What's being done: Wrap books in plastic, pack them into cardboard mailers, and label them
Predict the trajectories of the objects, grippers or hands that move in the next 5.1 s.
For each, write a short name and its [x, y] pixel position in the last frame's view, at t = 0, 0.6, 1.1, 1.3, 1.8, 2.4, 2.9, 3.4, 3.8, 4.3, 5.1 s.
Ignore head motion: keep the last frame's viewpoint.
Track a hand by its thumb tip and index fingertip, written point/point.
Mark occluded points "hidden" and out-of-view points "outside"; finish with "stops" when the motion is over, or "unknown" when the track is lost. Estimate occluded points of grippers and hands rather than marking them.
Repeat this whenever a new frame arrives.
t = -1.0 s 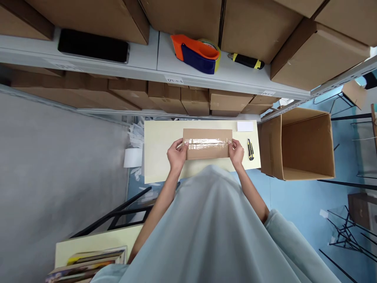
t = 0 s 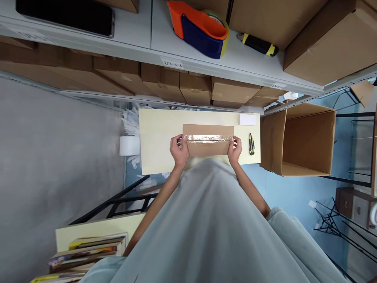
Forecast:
small brown cardboard box: [208, 140] [208, 140] [208, 141] [208, 141] [208, 140] [208, 140] [208, 141] [196, 140] stops
orange and blue tape dispenser: [199, 31] [199, 31] [199, 31] [199, 31] [199, 31] [199, 31] [199, 31] [193, 25] [196, 27] [219, 118] [221, 143]
left hand: [184, 137]/[183, 136] [184, 138]/[183, 137] [184, 138]/[183, 137] [184, 138]/[183, 137] [184, 138]/[183, 137] [184, 137]/[184, 137] [182, 135]/[181, 131] [194, 72]/[196, 55] [196, 78]/[197, 64] [206, 140]/[209, 133] [213, 160]/[211, 155]
right hand: [233, 139]/[232, 137] [233, 140]/[232, 137] [233, 140]/[231, 137] [233, 140]/[232, 137] [233, 140]/[232, 137] [233, 139]/[232, 137] [230, 135]/[232, 131] [205, 50]/[203, 27] [210, 56]/[204, 34] [215, 139]/[213, 128] [213, 155]/[213, 147]

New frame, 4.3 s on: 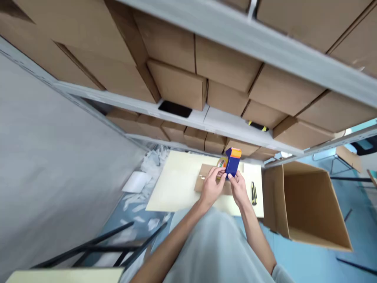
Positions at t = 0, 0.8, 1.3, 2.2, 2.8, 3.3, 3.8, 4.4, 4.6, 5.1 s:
small brown cardboard box: [206, 178] [206, 178] [206, 178] [206, 178] [206, 178] [206, 178] [206, 178] [206, 178] [209, 178] [217, 180]
orange and blue tape dispenser: [232, 161] [231, 179] [226, 188] [215, 201] [212, 205] [224, 187] [220, 177] [220, 178] [220, 178] [222, 180]
left hand: [223, 174]/[225, 170] [225, 190]/[223, 188] [210, 181]/[211, 171] [205, 191]/[207, 195] [197, 194]/[198, 198] [186, 179]/[187, 180] [191, 174]/[192, 175] [199, 176]/[198, 178] [199, 177]/[197, 177] [202, 174]/[204, 176]
right hand: [228, 174]/[227, 167] [225, 187]/[224, 183] [219, 199]/[220, 191] [213, 215]/[215, 206] [208, 215]/[216, 215] [221, 194]/[232, 196] [218, 180]/[228, 183] [217, 181]/[227, 184] [217, 183]/[228, 185] [217, 185]/[227, 187]

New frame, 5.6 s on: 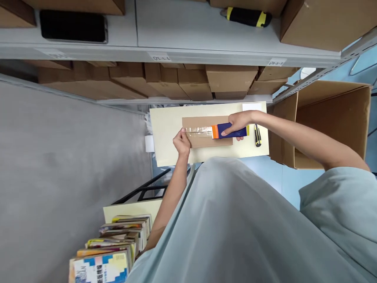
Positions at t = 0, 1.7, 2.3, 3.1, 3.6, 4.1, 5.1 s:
orange and blue tape dispenser: [228, 130] [249, 131] [197, 29] [188, 21] stops
right hand: [221, 136]/[230, 134] [250, 135]/[256, 132] [206, 48]/[205, 36] [219, 70]/[223, 45] [219, 128]/[234, 117] [231, 125]/[231, 120] [234, 144]/[232, 139]

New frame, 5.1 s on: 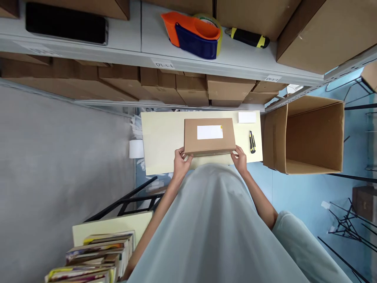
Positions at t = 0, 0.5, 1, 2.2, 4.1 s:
white label with yellow mark: [247, 117] [247, 117] [247, 117] [247, 116] [237, 115]
left hand: [192, 155]/[184, 150] [192, 159]/[189, 150] [199, 159]/[187, 144] [245, 127]/[247, 120] unknown
right hand: [231, 151]/[230, 147] [230, 156]/[228, 150] [225, 157]/[231, 144] [253, 122]/[249, 117] [248, 120]/[243, 112]

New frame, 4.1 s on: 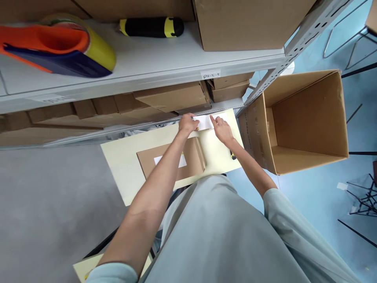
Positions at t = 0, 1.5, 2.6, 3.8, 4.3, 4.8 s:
white label with yellow mark: [203, 123] [199, 126] [198, 128] [178, 189] [138, 211] [117, 251]
right hand: [217, 126]/[210, 117] [211, 126]/[209, 117] [211, 126]/[207, 117] [185, 184]/[193, 183] [149, 216]/[164, 198] [125, 251]/[151, 234]

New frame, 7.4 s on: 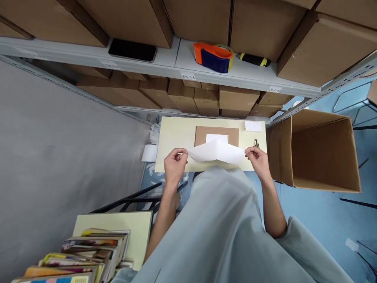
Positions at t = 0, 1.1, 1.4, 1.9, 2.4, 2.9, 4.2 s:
white label with yellow mark: [230, 153] [225, 143] [222, 134] [221, 144] [221, 147] [221, 150] [217, 139]
white label backing paper: [203, 153] [136, 149] [112, 148] hidden hidden hidden hidden
right hand: [246, 151]/[245, 153] [233, 147]/[233, 150] [228, 148]/[227, 151] [218, 164]/[217, 167] [233, 150]/[232, 151] [231, 152]/[231, 156] unknown

